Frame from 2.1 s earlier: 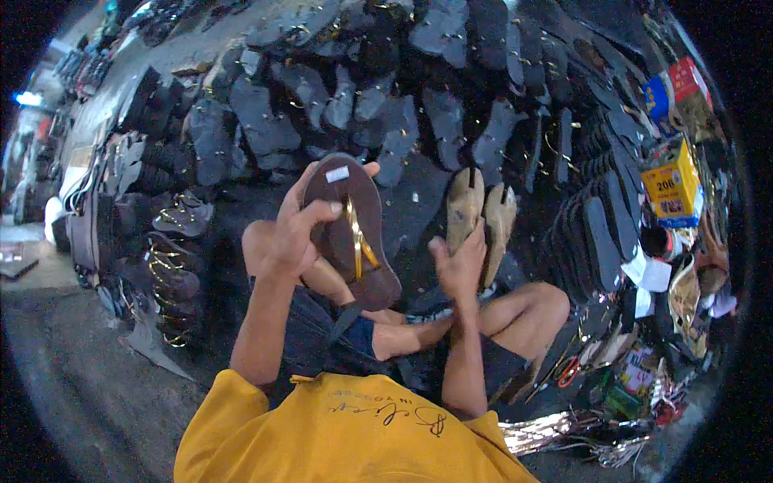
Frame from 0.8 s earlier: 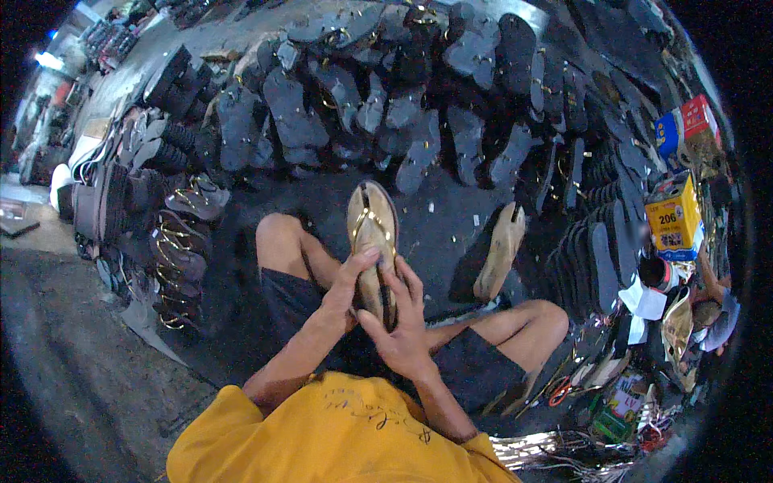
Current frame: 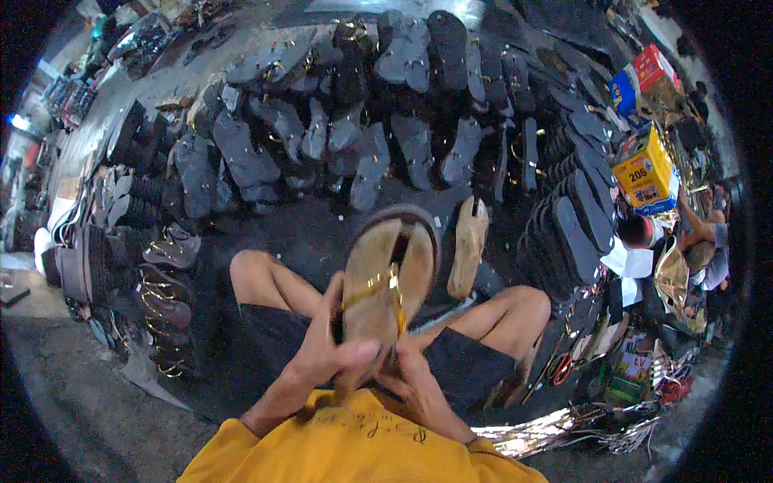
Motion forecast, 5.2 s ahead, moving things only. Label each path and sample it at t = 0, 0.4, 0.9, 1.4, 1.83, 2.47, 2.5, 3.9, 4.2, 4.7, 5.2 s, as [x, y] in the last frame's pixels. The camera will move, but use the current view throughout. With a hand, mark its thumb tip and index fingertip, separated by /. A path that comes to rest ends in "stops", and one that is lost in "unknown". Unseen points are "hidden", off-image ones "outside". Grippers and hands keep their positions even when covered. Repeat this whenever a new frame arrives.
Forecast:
wooden shoe last: [384, 290] [413, 287] [415, 300] [376, 244] [412, 246] [410, 231] stops
brown flip-flop with gold straps: [389, 280] [389, 271] [375, 291] [370, 232] [329, 211] [363, 285] [358, 293] hidden hidden hidden hidden
brown flip-flop with gold straps: [460, 150] [460, 150] [460, 150] [460, 150] [460, 150] [460, 150] [460, 150] [362, 308] [378, 326] [377, 329] [378, 350]
left hand: [375, 347]/[369, 275] [362, 284]/[359, 280] [354, 315]/[353, 327] [347, 272]/[371, 265] [311, 251]/[289, 230] [326, 324]/[324, 284] [319, 329]/[322, 290] [361, 323]/[365, 290] [379, 359]/[381, 313] [362, 369]/[352, 357] [362, 352]/[368, 328]
right hand: [392, 315]/[366, 317] [383, 356]/[379, 303] [411, 361]/[404, 317] [353, 311]/[413, 243] [394, 281]/[426, 239] [411, 266]/[401, 255] [409, 269]/[401, 258] [404, 294]/[413, 267] [396, 338]/[402, 314] [401, 346]/[393, 329] [386, 359]/[378, 308]

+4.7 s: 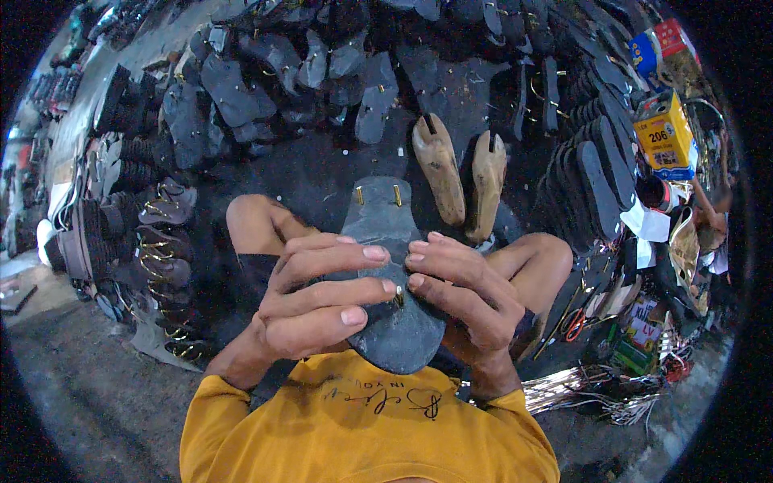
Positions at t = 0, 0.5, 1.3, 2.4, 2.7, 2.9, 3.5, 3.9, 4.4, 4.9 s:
wooden shoe last: [440, 169] [440, 169] [391, 213] [345, 300] [421, 308] [414, 252] [432, 266] [425, 199] [420, 205] [445, 161]
brown flip-flop with gold straps: [389, 275] [389, 297] [302, 165] [378, 272] [444, 290] [422, 238] [386, 250] [408, 184] [322, 165] [357, 238]
left hand: [373, 328]/[361, 317] [372, 304]/[380, 277] [270, 135]/[281, 102] [312, 303]/[358, 299] [371, 384]/[380, 278] [420, 315]/[381, 245] [364, 276]/[366, 287] [376, 237]/[387, 244] [291, 191]/[280, 170] [333, 274]/[332, 247]
right hand: [419, 298]/[410, 278] [400, 311]/[391, 253] [426, 283]/[438, 224] [403, 308]/[384, 322] [410, 322]/[398, 332] [411, 281]/[398, 276] [472, 313]/[418, 261] [386, 258]/[460, 190] [405, 235]/[443, 194] [391, 232]/[384, 189]

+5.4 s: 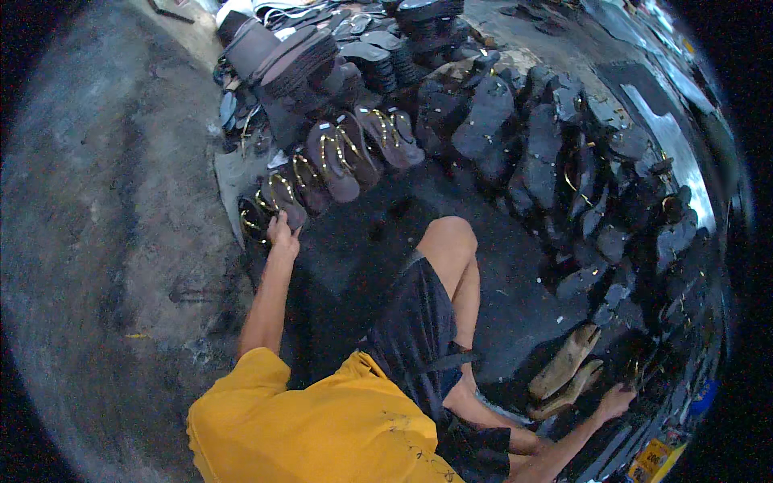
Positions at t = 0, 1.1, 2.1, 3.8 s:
wooden shoe last: [568, 390] [568, 390] [552, 395] [480, 378]
brown flip-flop with gold straps: [281, 202] [307, 198] stops
brown flip-flop with gold straps: [635, 368] [591, 439] [569, 294] [541, 399]
left hand: [281, 211]/[276, 213] [532, 430]/[560, 416] [565, 227]/[568, 200] [492, 365]/[523, 355]
right hand: [622, 382]/[631, 387] [537, 423]/[567, 413] [536, 431]/[549, 417] [462, 393]/[451, 377]

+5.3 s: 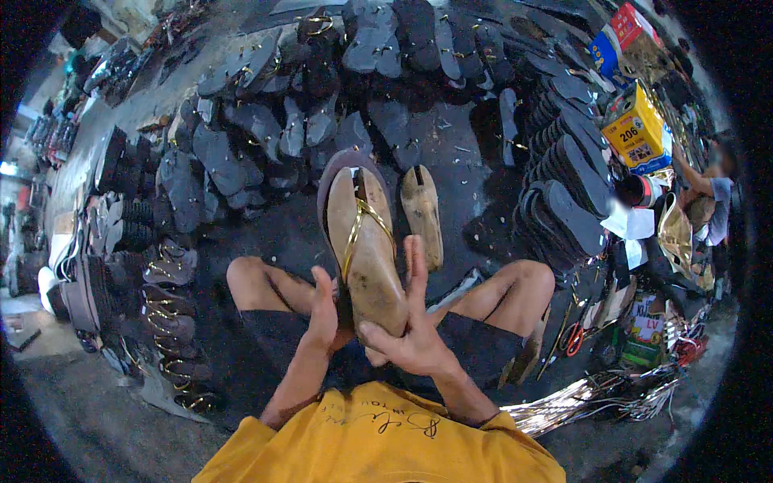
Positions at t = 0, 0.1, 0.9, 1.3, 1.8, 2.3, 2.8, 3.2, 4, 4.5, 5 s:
wooden shoe last: [368, 256] [367, 264] [467, 210] [467, 210] [467, 210] [467, 210] [467, 210] [467, 210] [432, 265] [354, 270] [343, 293]
brown flip-flop with gold straps: [347, 229] [352, 231] [419, 278] [366, 272] [160, 293] [161, 289] stops
brown flip-flop with gold straps: [507, 127] [507, 127] [507, 127] [515, 119] [521, 113] [345, 265] [395, 302] [411, 309] [290, 225] [322, 268] [359, 271]
left hand: [329, 258]/[371, 243] [324, 245]/[370, 236] [391, 328]/[389, 298] [338, 302]/[331, 283] [168, 301]/[172, 301] [320, 289]/[294, 241] [392, 323]/[387, 280] [397, 322]/[392, 299] [251, 202]/[236, 179] [299, 215]/[311, 188] [317, 291]/[355, 285]
right hand: [361, 333]/[414, 243] [361, 338]/[411, 249] [413, 260]/[419, 194] [465, 184]/[461, 159] [520, 140]/[537, 130] [402, 281]/[403, 255] [409, 321]/[414, 285] [408, 315]/[410, 272] [458, 301]/[459, 280] [391, 327]/[396, 286] [409, 301]/[391, 303]

